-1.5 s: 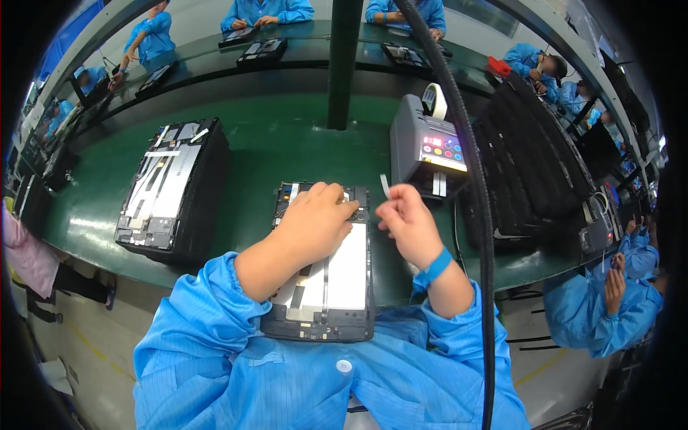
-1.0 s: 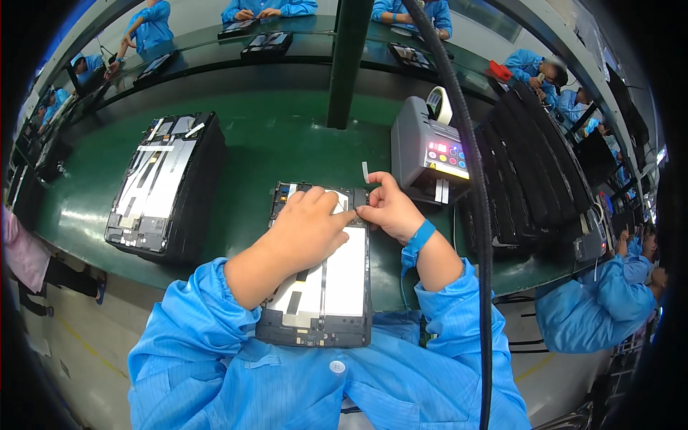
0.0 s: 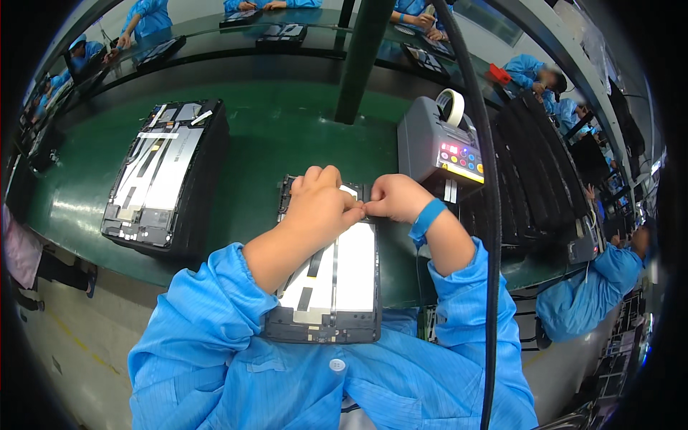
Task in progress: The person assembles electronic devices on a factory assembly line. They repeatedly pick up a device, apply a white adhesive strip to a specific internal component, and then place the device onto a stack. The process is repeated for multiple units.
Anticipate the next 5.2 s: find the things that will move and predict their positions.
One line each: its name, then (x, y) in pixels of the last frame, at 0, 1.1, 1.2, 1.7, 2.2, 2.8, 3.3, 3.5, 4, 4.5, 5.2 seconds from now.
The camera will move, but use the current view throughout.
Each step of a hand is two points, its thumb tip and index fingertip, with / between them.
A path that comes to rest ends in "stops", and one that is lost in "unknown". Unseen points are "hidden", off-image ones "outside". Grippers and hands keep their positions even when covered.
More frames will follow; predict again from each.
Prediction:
open tablet with silver panel: (326, 266) (172, 161) (148, 152) (153, 167) (147, 157) stops
open tablet with silver panel: hidden hidden hidden hidden (561, 153) (558, 150) (559, 153) (560, 153) (553, 145) (548, 146) (550, 155)
white adhesive strip: (360, 206) (250, 64) (218, 75) (203, 105) hidden hidden hidden hidden hidden hidden hidden
left hand: (356, 215)/(351, 208) (141, 281)/(109, 160) (111, 250)/(102, 148) (118, 236)/(101, 174) (345, 372)/(384, 339) (526, 163)/(497, 152) (532, 168)/(501, 157) (531, 165)/(503, 157) (519, 148)/(496, 149) (508, 137)/(506, 152) (512, 142)/(519, 159)
right hand: (363, 206)/(379, 198) (235, 183)/(250, 139) (191, 161)/(223, 130) (186, 203)/(214, 165) (545, 258)/(547, 251) (584, 212)/(574, 206) (575, 214)/(570, 214) (575, 218)/(567, 214) (576, 220)/(557, 208) (559, 214)/(545, 201) (557, 225)/(546, 208)

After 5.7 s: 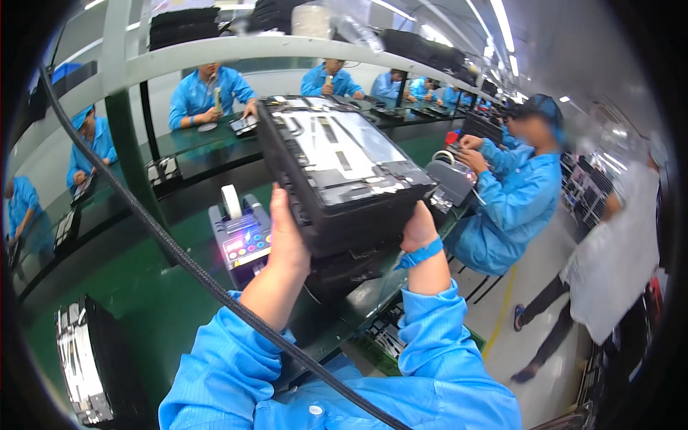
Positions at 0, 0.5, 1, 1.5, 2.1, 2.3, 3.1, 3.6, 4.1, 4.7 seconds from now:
stack of open black tablets: (342, 181) (321, 180) (325, 185) (325, 184) (330, 170) (309, 168) (172, 357) (159, 364) (182, 362) (191, 364)
open tablet with silver panel: (342, 148) (327, 149) (326, 157) (326, 157) (331, 138) (308, 132) (165, 342) (158, 353) (178, 353) (196, 358)
left hand: (273, 191)/(305, 183) (267, 185)/(290, 178) (285, 206)/(286, 197) (291, 205)/(284, 197) (274, 188)/(291, 171) (233, 188)/(272, 171) (150, 371)/(171, 354) (133, 371)/(140, 342) (128, 366)/(145, 348) (159, 336)/(177, 324)
right hand: (405, 190)/(381, 183) (383, 193)/(363, 189) (394, 176)/(379, 175) (389, 178)/(375, 176) (397, 167)/(376, 165) (389, 168)/(361, 164) (246, 349)/(228, 339) (229, 307)/(208, 305) (226, 322)/(217, 309) (241, 323)/(243, 301)

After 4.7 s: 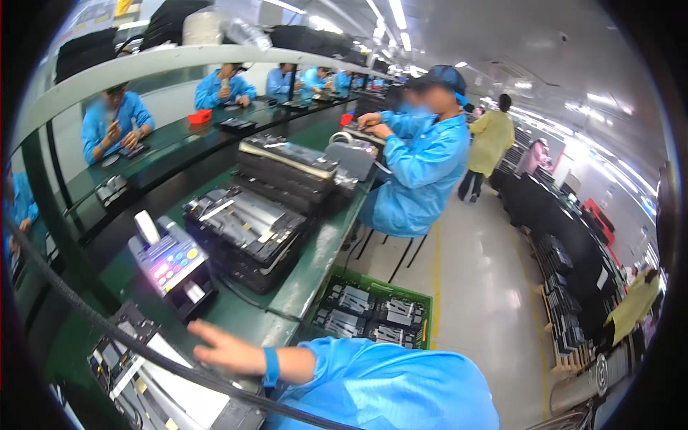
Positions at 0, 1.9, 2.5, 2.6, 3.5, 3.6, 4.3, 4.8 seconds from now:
white adhesive strip: hidden (80, 360) (93, 355) (93, 353) (108, 363) (112, 364) (104, 364) (102, 363)
white adhesive strip: hidden (82, 350) (85, 340) (85, 338) (94, 342) (100, 344) (90, 340) (105, 352)
left hand: (130, 388)/(140, 370) (114, 397)/(108, 386) (126, 400)/(116, 382) (127, 397)/(117, 378) stops
right hand: (195, 347)/(189, 325) (115, 368)/(97, 353) (115, 360)/(100, 345) (114, 360)/(101, 344) (105, 361)/(114, 356) (110, 359)/(118, 353) (111, 360)/(100, 348) (130, 371)/(113, 364)

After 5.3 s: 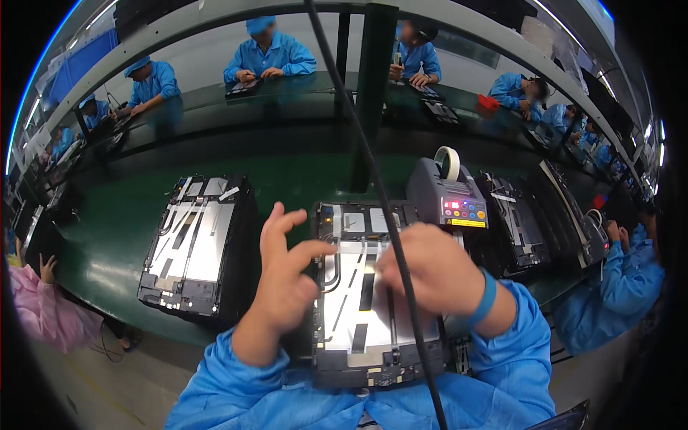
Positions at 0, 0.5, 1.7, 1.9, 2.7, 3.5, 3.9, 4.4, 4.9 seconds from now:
white adhesive strip: hidden hidden (402, 182) (403, 182) (405, 232) (404, 232) (403, 231) stops
left hand: (333, 287)/(329, 252) (400, 327)/(400, 317) (385, 247)/(397, 231) (387, 239)/(396, 228) (394, 232)/(393, 225) (395, 235)/(393, 229) (393, 232)/(391, 227) (394, 238)/(394, 229) (367, 249)/(371, 236)
right hand: (383, 281)/(382, 275) (415, 320)/(418, 295) (405, 226)/(404, 199) (408, 226)/(407, 199) (409, 237)/(409, 237) (413, 226)/(418, 226) (413, 228)/(417, 228) (411, 229)/(419, 220) (405, 223)/(414, 219)

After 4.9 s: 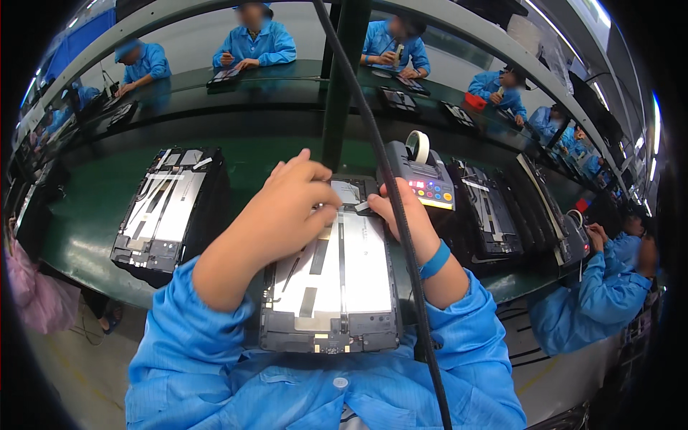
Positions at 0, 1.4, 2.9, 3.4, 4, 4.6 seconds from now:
stack of open black tablets: (331, 279) (331, 279) (331, 279) (331, 279) (334, 267) (329, 265)
open tablet with silver panel: (331, 267) (144, 204) (147, 200) (155, 198) stops
white adhesive strip: (362, 205) (193, 154) stops
left hand: (325, 218)/(330, 206) (122, 256)/(114, 198) (125, 248)/(98, 221) (243, 297)/(242, 264) (264, 285)/(277, 272) (330, 331)/(320, 323)
right hand: (368, 200)/(378, 197) (166, 235)/(206, 183) (167, 255)/(196, 207) (445, 226)/(439, 222) (418, 224)/(409, 232) (348, 319)/(346, 290)

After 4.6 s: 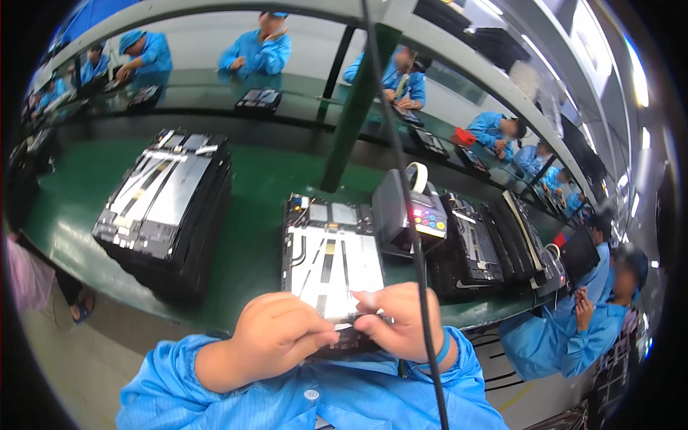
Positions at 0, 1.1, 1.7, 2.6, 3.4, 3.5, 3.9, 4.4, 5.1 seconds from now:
white adhesive strip: hidden (287, 197) (297, 202) (306, 205) (307, 219) (308, 220) (305, 214) (305, 214) hidden
white adhesive strip: hidden (301, 184) (309, 185) (305, 185) (311, 199) (312, 201) (312, 182) (312, 211) hidden
left hand: (333, 339)/(325, 331) (275, 236)/(288, 227) (287, 238)/(300, 225) (293, 235)/(302, 224) (286, 242)/(301, 229) (287, 242)/(301, 229) (289, 241)/(301, 228) (290, 243)/(302, 227) (298, 236)/(307, 226)
right hand: (350, 328)/(350, 301) (304, 212)/(299, 195) (314, 219)/(311, 204) (306, 221)/(312, 209) (308, 212)/(316, 216) (309, 214)/(318, 215) (317, 213)/(314, 202) (314, 223)/(311, 220) (319, 231)/(314, 216)

